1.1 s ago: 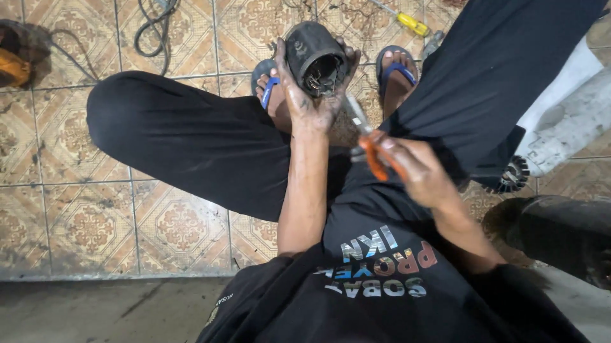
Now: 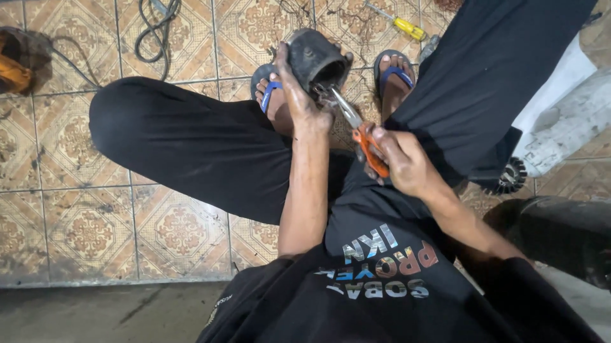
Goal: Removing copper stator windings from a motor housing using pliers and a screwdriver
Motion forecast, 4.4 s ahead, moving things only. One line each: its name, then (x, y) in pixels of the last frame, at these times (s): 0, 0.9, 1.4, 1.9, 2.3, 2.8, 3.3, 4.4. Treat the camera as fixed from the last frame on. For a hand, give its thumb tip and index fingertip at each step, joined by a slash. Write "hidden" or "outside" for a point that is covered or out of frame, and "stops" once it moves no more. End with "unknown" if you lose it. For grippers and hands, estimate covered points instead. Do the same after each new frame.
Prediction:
black cylindrical motor housing: (317, 63) (322, 67) (309, 63) (309, 64) (313, 69) (314, 71) (331, 69) (324, 72)
orange-handled long-nose pliers: (363, 135) (390, 126) (387, 141) (411, 169) (380, 134) (364, 132) (362, 138) (385, 117)
left hand: (279, 47)/(303, 42) (288, 51)/(318, 42) (272, 47)/(304, 41) (271, 54)/(310, 36) (275, 55)/(334, 44) (276, 54)/(336, 46) (295, 48)/(324, 40) (291, 57)/(327, 46)
right hand: (377, 129)/(359, 153) (403, 126)/(383, 138) (401, 145)/(393, 164) (429, 170)/(403, 167) (403, 130)/(393, 149) (383, 126)/(363, 137) (360, 146)/(367, 166) (388, 128)/(382, 118)

